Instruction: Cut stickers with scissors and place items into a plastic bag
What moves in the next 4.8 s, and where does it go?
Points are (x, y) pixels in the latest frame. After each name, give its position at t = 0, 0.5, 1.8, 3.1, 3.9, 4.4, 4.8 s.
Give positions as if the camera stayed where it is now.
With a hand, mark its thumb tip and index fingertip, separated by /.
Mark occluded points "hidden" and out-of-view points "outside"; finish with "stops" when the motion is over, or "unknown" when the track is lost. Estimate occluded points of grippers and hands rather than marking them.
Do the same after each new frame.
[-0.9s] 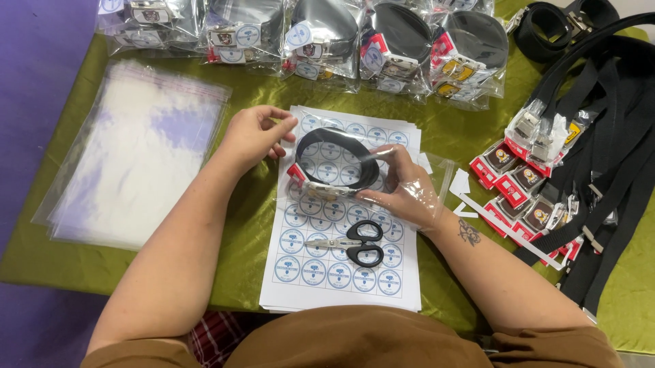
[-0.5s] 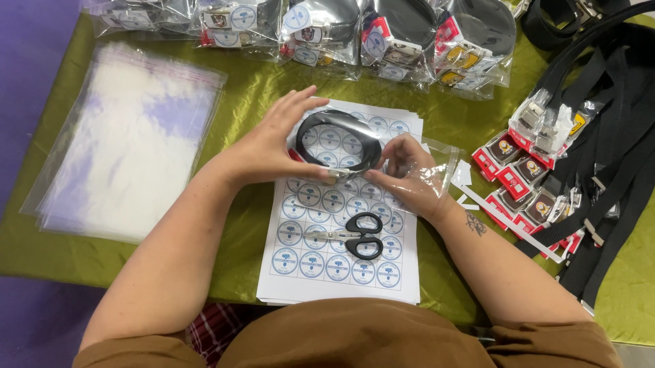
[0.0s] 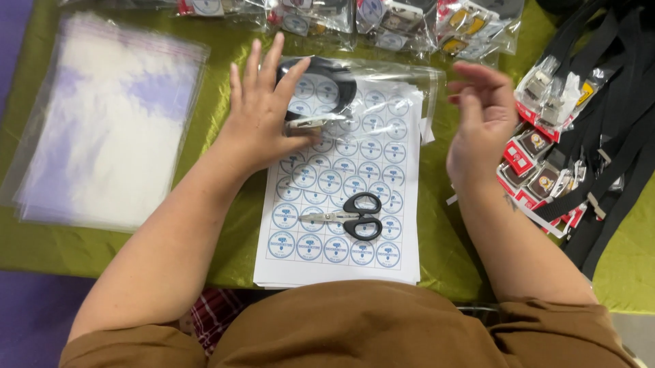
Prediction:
coiled black belt with red tag: (313, 94) (305, 112) stops
clear plastic bag: (358, 100) (342, 111) stops
black-handled scissors: (348, 217) (366, 216) (441, 192) (397, 237) (397, 236) (392, 228) (392, 228)
short strip of round blue stickers: (317, 179) (336, 183) (383, 206) (370, 182) stops
left hand: (321, 145)/(307, 64) (337, 200)/(342, 165) (361, 218)/(365, 210) (362, 184)/(359, 182) stops
right hand: (460, 98)/(461, 80) (386, 226)/(383, 209) (406, 211)/(418, 198) (394, 253)/(387, 246) (392, 253)/(386, 246) (386, 251)/(392, 247) (385, 252)/(395, 248)

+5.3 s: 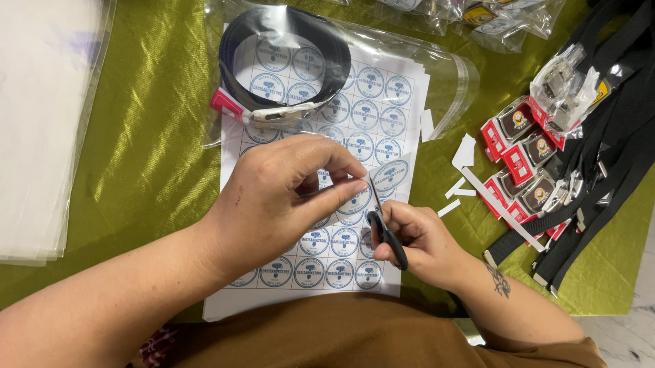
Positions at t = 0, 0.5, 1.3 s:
short strip of round blue stickers: (372, 186) (372, 189) (346, 206)
left hand: (361, 187)/(357, 181) (363, 190)/(359, 185) (355, 211)/(390, 182)

